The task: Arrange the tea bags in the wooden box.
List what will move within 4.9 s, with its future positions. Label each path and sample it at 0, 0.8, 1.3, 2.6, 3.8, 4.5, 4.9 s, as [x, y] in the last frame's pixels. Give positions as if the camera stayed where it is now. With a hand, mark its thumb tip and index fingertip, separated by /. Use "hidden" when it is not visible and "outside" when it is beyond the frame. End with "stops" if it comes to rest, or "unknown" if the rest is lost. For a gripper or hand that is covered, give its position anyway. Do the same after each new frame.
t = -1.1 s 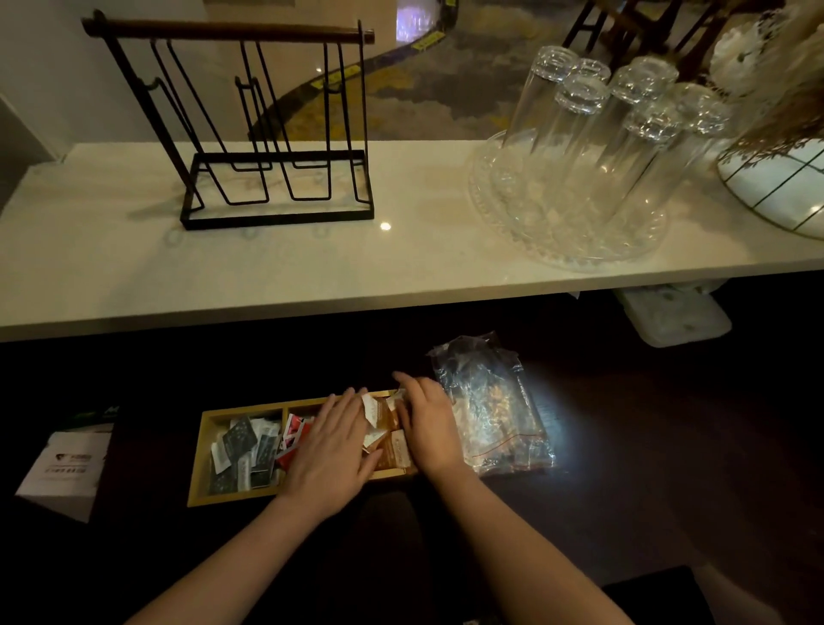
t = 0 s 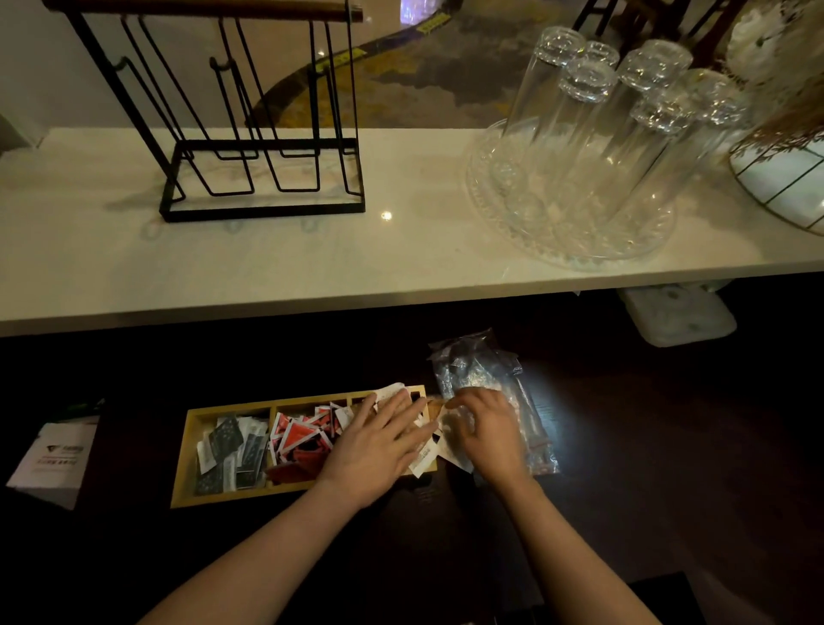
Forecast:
clear empty plastic bags: [496, 387] [496, 387] [496, 387] [496, 387] [496, 387] [501, 440] [498, 425]
small bunch of white and tan tea bags: [451, 438] [451, 441] [449, 390] [385, 429] hidden hidden hidden
left hand: [414, 453]/[433, 416] [403, 451]/[413, 420] [415, 441]/[410, 414] [394, 457]/[382, 401] [386, 511]/[383, 443] [356, 509]/[378, 474] [291, 469]/[304, 438]
right hand: [457, 414]/[449, 408] [445, 439]/[432, 386] [435, 382]/[445, 371] [378, 441]/[385, 410] [380, 452]/[397, 403] [443, 402]/[482, 372] [485, 404]/[480, 385]

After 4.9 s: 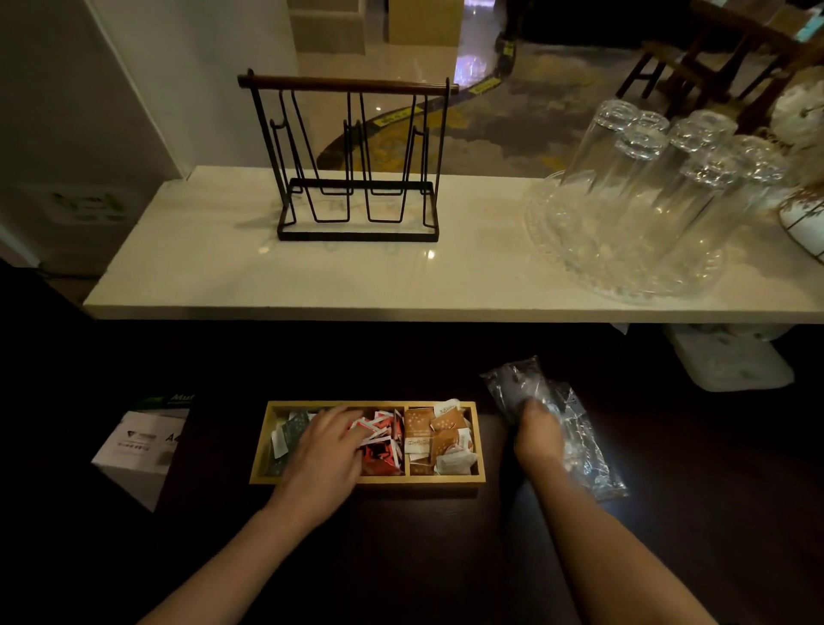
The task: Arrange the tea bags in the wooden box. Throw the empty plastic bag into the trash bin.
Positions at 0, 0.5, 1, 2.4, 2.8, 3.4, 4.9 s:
clear empty plastic bags: [556, 423] [390, 443] [318, 425] [326, 439] [304, 427] [299, 470] [585, 604]
left hand: [356, 458]/[369, 432] [347, 416]/[375, 415] [305, 411]/[289, 399] [329, 417]/[329, 401] [309, 431]/[321, 419] [253, 398]/[298, 385] [518, 605]/[533, 582]
right hand: [532, 425]/[527, 408] [423, 452]/[398, 410] [374, 386]/[381, 386] [389, 365]/[388, 365] [348, 389]/[388, 346] [370, 439]/[356, 466] [541, 616]/[524, 610]

